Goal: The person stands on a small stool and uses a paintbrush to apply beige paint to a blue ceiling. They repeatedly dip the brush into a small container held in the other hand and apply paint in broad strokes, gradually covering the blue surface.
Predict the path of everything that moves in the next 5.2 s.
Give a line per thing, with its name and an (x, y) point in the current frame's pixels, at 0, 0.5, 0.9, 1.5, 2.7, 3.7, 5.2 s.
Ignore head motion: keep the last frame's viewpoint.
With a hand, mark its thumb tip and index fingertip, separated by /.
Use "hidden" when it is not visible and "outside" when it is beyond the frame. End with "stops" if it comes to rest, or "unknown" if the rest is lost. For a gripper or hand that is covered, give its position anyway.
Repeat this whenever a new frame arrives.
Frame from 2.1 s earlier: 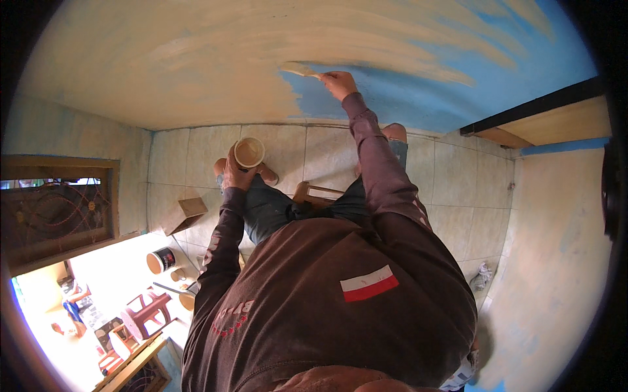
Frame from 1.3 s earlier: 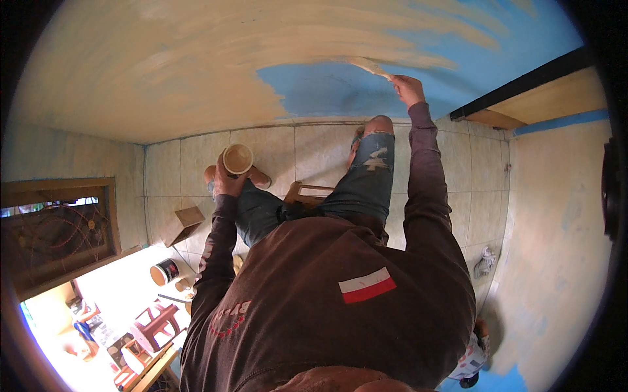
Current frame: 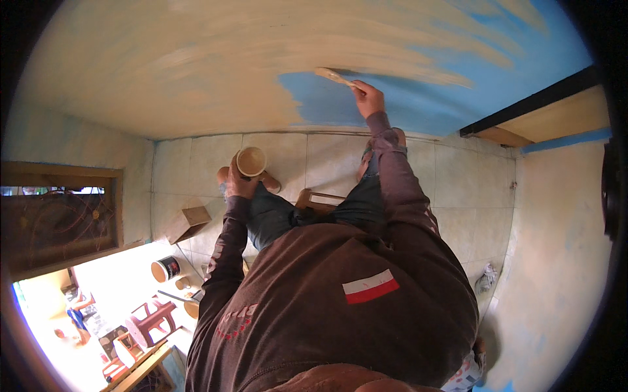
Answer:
paint-covered flat paintbrush: (339, 79) (408, 95) (336, 87) (388, 84) (340, 90) (430, 104) (402, 86)
right hand: (353, 87)/(354, 82) (416, 109)/(418, 103) (350, 97)/(352, 92) (397, 93)/(399, 87) (353, 100)/(355, 95) (432, 119)/(435, 116) (412, 97)/(412, 90)

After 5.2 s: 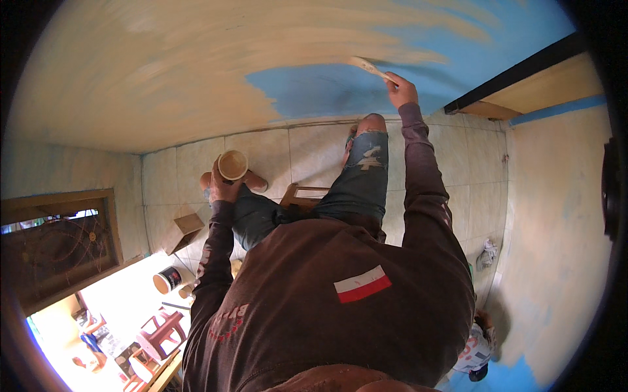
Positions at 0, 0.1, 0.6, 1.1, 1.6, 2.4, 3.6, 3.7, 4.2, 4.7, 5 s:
paint-covered flat paintbrush: (375, 71) (384, 72) (419, 81) (442, 75) (382, 67) (449, 61) (401, 41) (402, 41) (443, 54) (386, 46) (420, 51)
right hand: (386, 80)/(386, 73) (395, 81)/(395, 75) (426, 92)/(429, 86) (427, 85)/(438, 83) (369, 80)/(382, 73) (432, 70)/(444, 65) (418, 46)/(415, 47) (420, 44)/(418, 48) (457, 61)/(455, 63) (399, 56)/(400, 52) (430, 62)/(432, 59)

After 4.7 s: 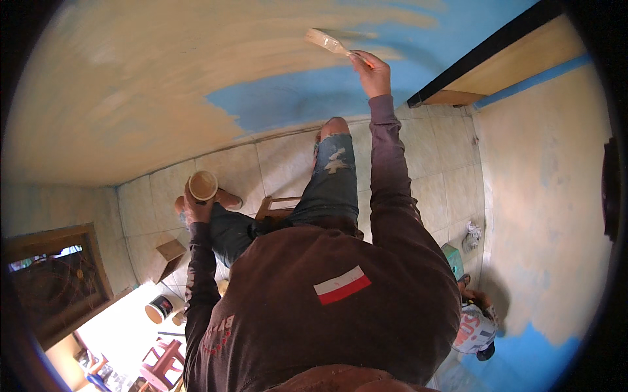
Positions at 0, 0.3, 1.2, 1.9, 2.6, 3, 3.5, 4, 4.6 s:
paint-covered flat paintbrush: (339, 49) (373, 50) (324, 61) (362, 50) (349, 60) (354, 47) (403, 65) (377, 56) (411, 60)
right hand: (353, 57)/(353, 53) (384, 59)/(387, 56) (322, 78)/(330, 65) (373, 59)/(374, 55) (365, 72)/(365, 66) (368, 56)/(368, 52) (408, 77)/(409, 74) (389, 66)/(389, 64) (423, 65)/(425, 66)

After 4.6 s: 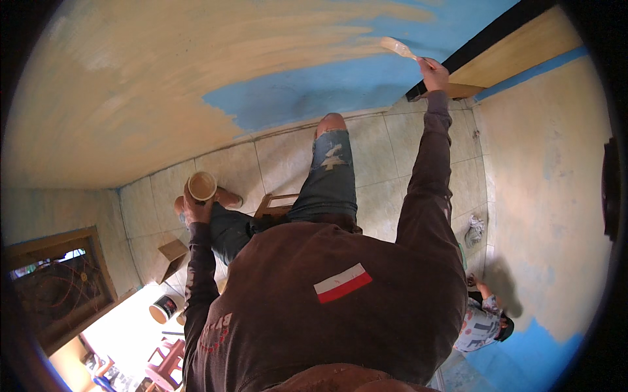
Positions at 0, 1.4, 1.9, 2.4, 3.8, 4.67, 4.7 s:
paint-covered flat paintbrush: (406, 53) (390, 61) (369, 46) (342, 63) (370, 60) (256, 128) (252, 135)
left hand: (212, 197)/(187, 181) (211, 196)/(186, 181) (211, 195)/(186, 179) (210, 194)/(186, 180) (212, 195)/(186, 181) (222, 194)/(196, 178) (224, 193)/(199, 178)
right hand: (419, 58)/(421, 59) (385, 69)/(384, 69) (359, 52)/(364, 51) (359, 75)/(354, 75) (364, 80)/(373, 71) (277, 128)/(275, 125) (273, 132)/(271, 130)

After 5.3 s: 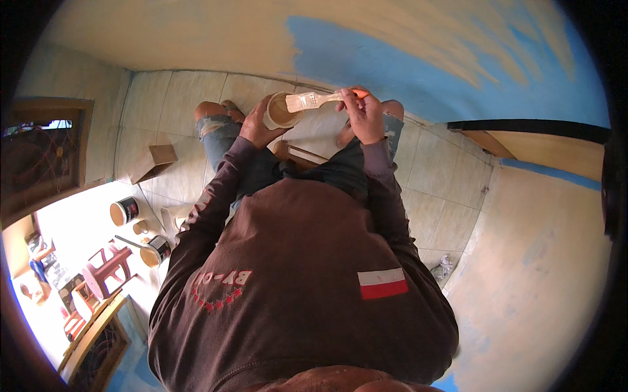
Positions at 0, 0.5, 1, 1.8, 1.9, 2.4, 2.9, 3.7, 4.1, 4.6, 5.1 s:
paint-covered flat paintbrush: (320, 99) (326, 100) (292, 116) (292, 118) (294, 117) (316, 98) (378, 74) (465, 27) (499, 63) (491, 55) (468, 26)
small plastic paint cup: (283, 111) (279, 113) (287, 119) (288, 119) (288, 119) (287, 101) (343, 57) (400, 18) (323, 54) (259, 101) (258, 104)
left hand: (289, 128)/(274, 94) (286, 129)/(271, 96) (289, 137)/(281, 101) (290, 137)/(281, 101) (290, 136)/(280, 101) (295, 119)/(274, 85) (353, 82)/(338, 35) (413, 42)/outside (331, 76)/(309, 32) (267, 116)/(246, 89) (266, 118)/(246, 93)
right hand: (343, 92)/(339, 97) (353, 93)/(346, 97) (293, 120)/(292, 111) (293, 123)/(292, 114) (293, 121)/(293, 111) (344, 92)/(338, 96) (405, 97)/(396, 97) (477, 57)/(476, 51) (506, 87)/(506, 83) (496, 83)/(498, 73) (480, 59)/(478, 38)

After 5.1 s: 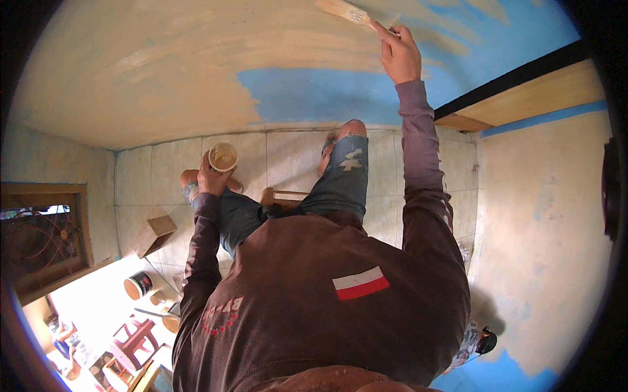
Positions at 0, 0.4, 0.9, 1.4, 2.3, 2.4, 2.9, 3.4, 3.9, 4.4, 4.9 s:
paint-covered flat paintbrush: (360, 18) (428, 42) (356, 18) (391, 22) (330, 8) (336, 7) (449, 45) (318, 2) (407, 23) (302, 2) (301, 5)
right hand: (385, 40)/(372, 22) (442, 66)/(437, 49) (378, 38)/(374, 24) (408, 37)/(406, 27) (351, 22)/(347, 12) (359, 20)/(355, 11) (457, 60)/(458, 51) (340, 14)/(335, 4) (418, 39)/(417, 28) (323, 14)/(319, 6) (324, 20)/(321, 10)

